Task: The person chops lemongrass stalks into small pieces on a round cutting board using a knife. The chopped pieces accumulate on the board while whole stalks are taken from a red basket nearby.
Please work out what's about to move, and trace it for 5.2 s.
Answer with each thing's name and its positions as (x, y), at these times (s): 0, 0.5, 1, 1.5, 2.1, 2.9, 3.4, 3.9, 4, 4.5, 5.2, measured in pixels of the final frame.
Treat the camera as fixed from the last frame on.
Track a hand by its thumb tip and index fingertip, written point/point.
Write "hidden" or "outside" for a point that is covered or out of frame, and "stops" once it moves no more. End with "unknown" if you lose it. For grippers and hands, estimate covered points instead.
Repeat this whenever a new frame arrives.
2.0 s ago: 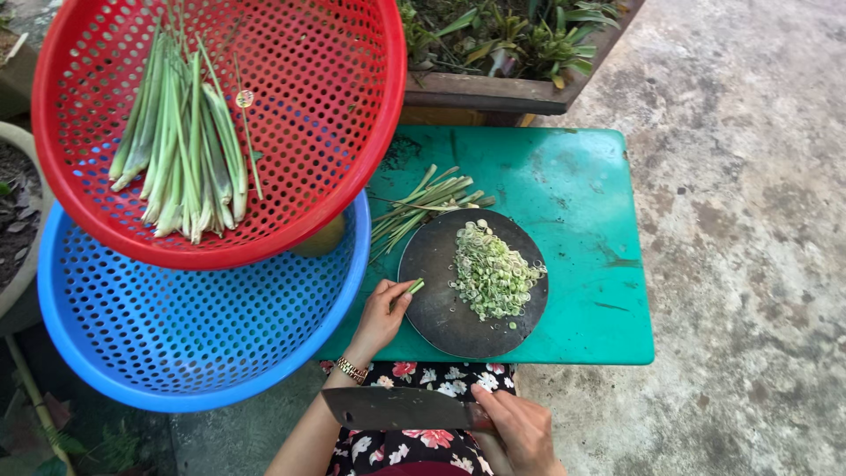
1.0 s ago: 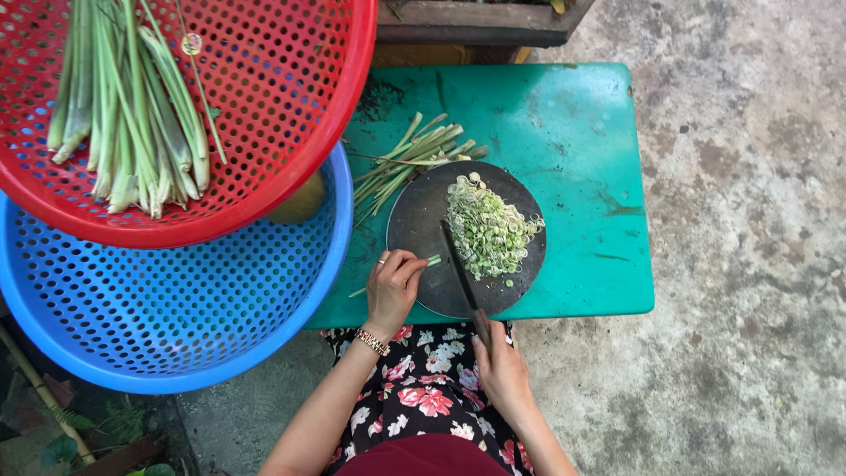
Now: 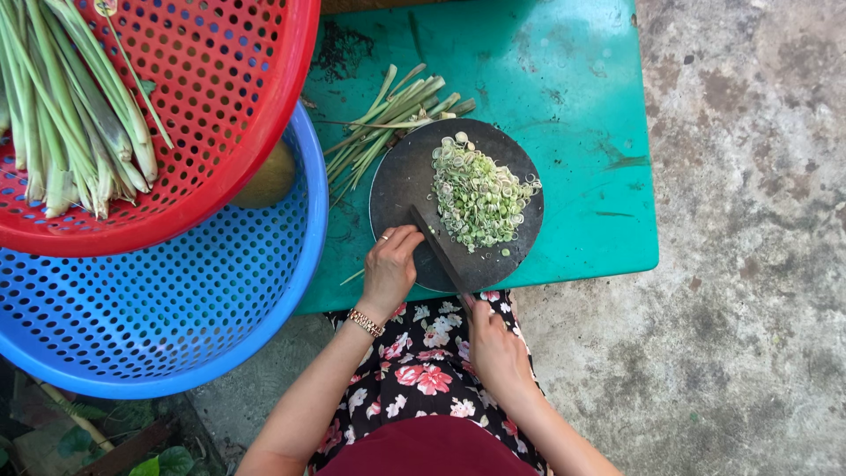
left hand: (408, 251)/(420, 237) (408, 252)/(418, 239) (408, 251)/(417, 240) (411, 253)/(419, 243) (418, 249)/(420, 241) (417, 246)/(425, 239) (417, 246)/(423, 238) (416, 249)/(423, 240) (417, 248)/(422, 240) (405, 241)/(404, 237) (426, 243)/(425, 236)
right hand: (474, 323)/(483, 312) (475, 335)/(485, 322) (475, 342)/(488, 331) (467, 330)/(479, 318) (467, 315)/(478, 299) (462, 308)/(472, 303) (465, 325)/(477, 316) (471, 338)/(484, 330) (469, 333)/(480, 323) (461, 323)/(474, 315) (467, 328)/(481, 322)

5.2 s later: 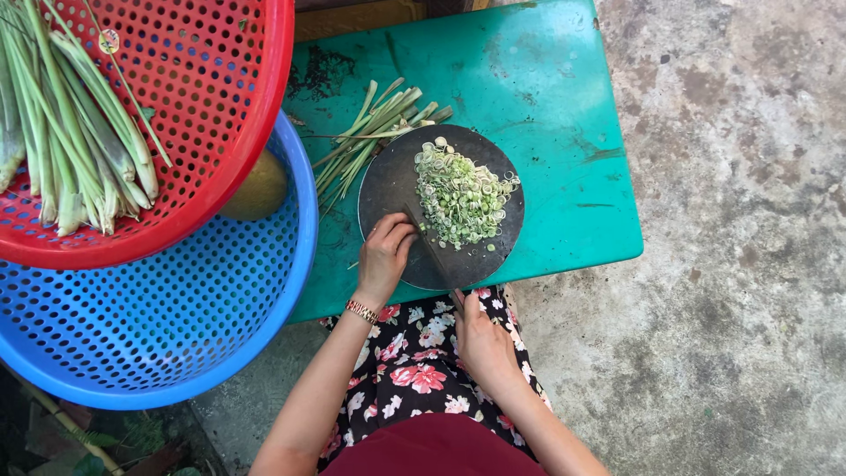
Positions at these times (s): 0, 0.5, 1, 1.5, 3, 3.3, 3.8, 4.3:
right hand: (457, 318)/(471, 311) (466, 329)/(475, 317) (447, 294)/(457, 283) (463, 326)/(470, 315) (450, 303)/(460, 291) (451, 314)/(462, 307) (457, 308)/(471, 299) (456, 321)/(471, 312)

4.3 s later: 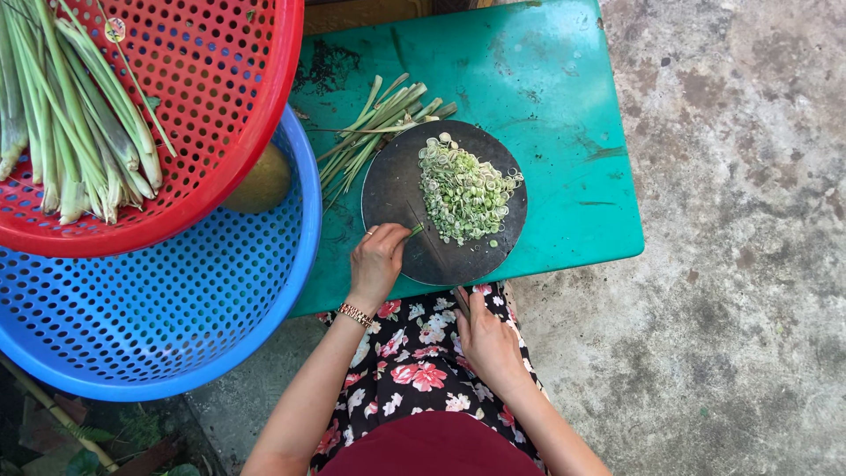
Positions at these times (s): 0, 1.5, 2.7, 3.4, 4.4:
dark-bladed kitchen knife: (440, 258) (438, 265) (428, 258) (454, 242) (446, 243)
pair of thin lemongrass stalks: (399, 242) (394, 245) (392, 246) (420, 251) (420, 251)
left hand: (403, 241)/(407, 233) (402, 240)/(411, 229) (404, 240)/(405, 230) (417, 214)/(417, 204) (372, 126)/(370, 118)
right hand: (458, 315)/(473, 306) (459, 326)/(473, 318) (453, 313)/(463, 304) (466, 296)/(480, 291) (459, 301)/(471, 291)

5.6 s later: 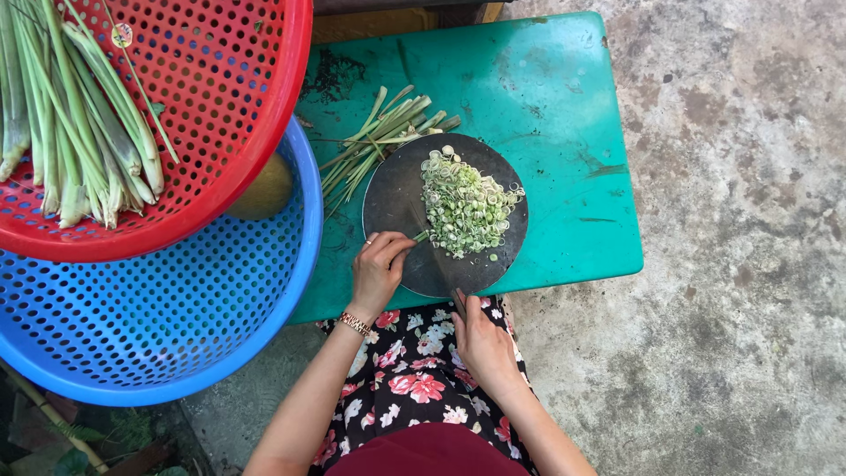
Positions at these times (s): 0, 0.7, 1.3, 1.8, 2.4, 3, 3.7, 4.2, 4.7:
dark-bladed kitchen knife: (442, 263) (439, 253) (433, 248) (428, 249) (428, 251) (433, 261) (436, 263) (446, 226) (463, 229)
pair of thin lemongrass stalks: (403, 246) (403, 248) (400, 250) (399, 252) (396, 254) (396, 255) (396, 255) (380, 198) hidden
left hand: (406, 251)/(410, 246) (404, 249)/(414, 240) (402, 251)/(414, 239) (402, 252)/(412, 240) (404, 253)/(411, 242) (405, 254)/(409, 243) (404, 252)/(396, 240) (394, 203)/(381, 185) (387, 95)/(387, 83)
right hand: (454, 317)/(468, 303) (454, 309)/(464, 295) (447, 304)/(458, 291) (443, 302)/(455, 294) (443, 306)/(456, 299) (449, 319)/(463, 311) (456, 317)/(467, 303) (469, 273)/(484, 263) (476, 290)/(485, 283)

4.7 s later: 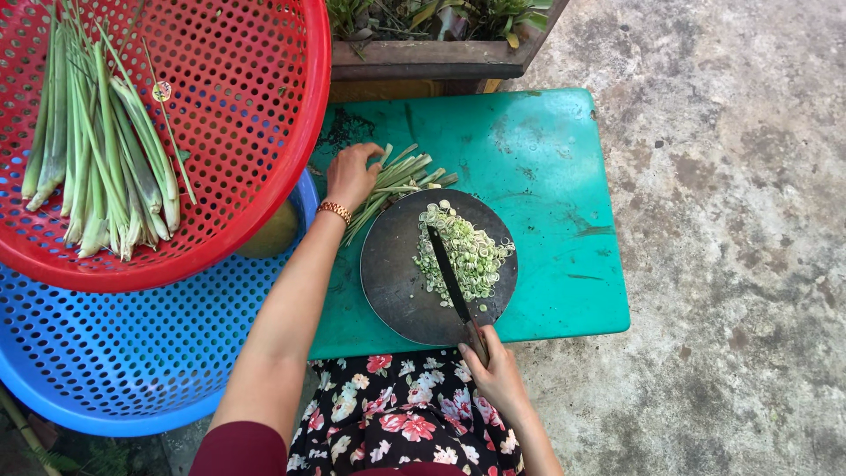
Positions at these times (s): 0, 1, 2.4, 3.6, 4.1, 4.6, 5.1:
dark-bladed kitchen knife: (452, 286) (413, 322) (424, 321) (429, 333) (433, 339) (424, 327) (419, 309)
single green lemongrass stalk: (377, 168) (356, 241) (377, 315) stops
left hand: (387, 160)/(388, 150) (368, 242)/(369, 234) (393, 308)/(398, 299) stops
right hand: (462, 347)/(471, 340) (430, 376)/(441, 362) (451, 380)/(459, 365) (458, 391)/(465, 379) (465, 403)/(473, 394) (453, 386)/(464, 373) (443, 362)/(450, 348)

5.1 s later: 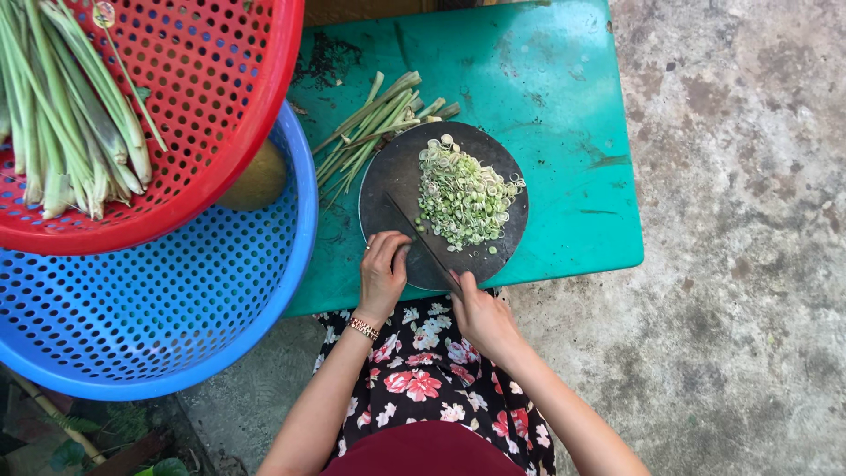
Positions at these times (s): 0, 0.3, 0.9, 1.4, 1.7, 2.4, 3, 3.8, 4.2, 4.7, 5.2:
dark-bladed kitchen knife: (428, 249) (437, 275) (445, 252) (437, 273) (423, 239) (428, 257) (433, 261) (434, 278) (426, 257) (414, 247) (416, 254)
right hand: (456, 300)/(463, 286) (470, 326)/(476, 313) (466, 303)/(475, 287) (471, 333)/(479, 321) (448, 292)/(456, 279) (459, 312)/(466, 296) (460, 313)/(468, 300) (465, 338)/(477, 327) (451, 305)/(461, 293) (442, 295)/(451, 282) (449, 303)/(457, 297)

